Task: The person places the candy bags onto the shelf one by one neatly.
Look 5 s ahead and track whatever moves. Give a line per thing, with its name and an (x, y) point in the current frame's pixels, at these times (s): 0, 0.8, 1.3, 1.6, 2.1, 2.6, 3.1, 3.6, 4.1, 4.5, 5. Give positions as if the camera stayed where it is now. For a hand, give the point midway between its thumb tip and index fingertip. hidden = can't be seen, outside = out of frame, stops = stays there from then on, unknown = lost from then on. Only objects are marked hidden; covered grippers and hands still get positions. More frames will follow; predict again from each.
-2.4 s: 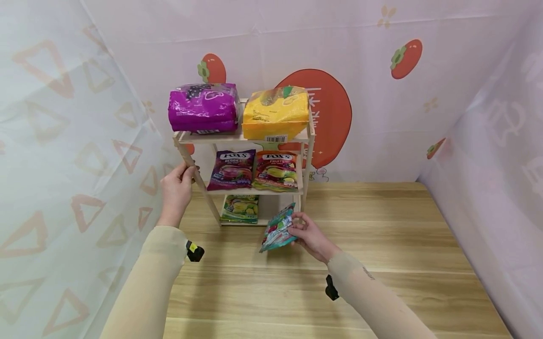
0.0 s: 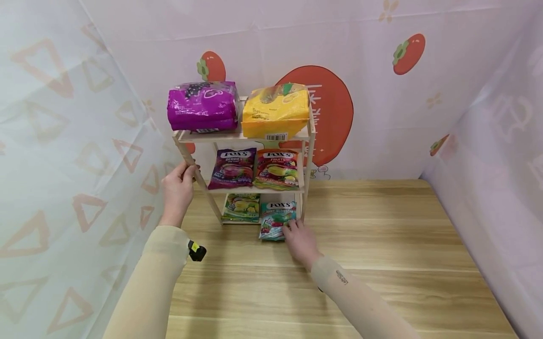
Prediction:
teal Fox's candy bag: (277, 220) (279, 222) (279, 221) (279, 221) (280, 216) (280, 213) (280, 212) (280, 212) (280, 209) (281, 204) (282, 203)
right hand: (281, 234) (269, 243) (268, 239) (271, 235) (275, 226) (281, 224) (274, 236) (271, 247) (270, 241) (273, 236) (272, 233)

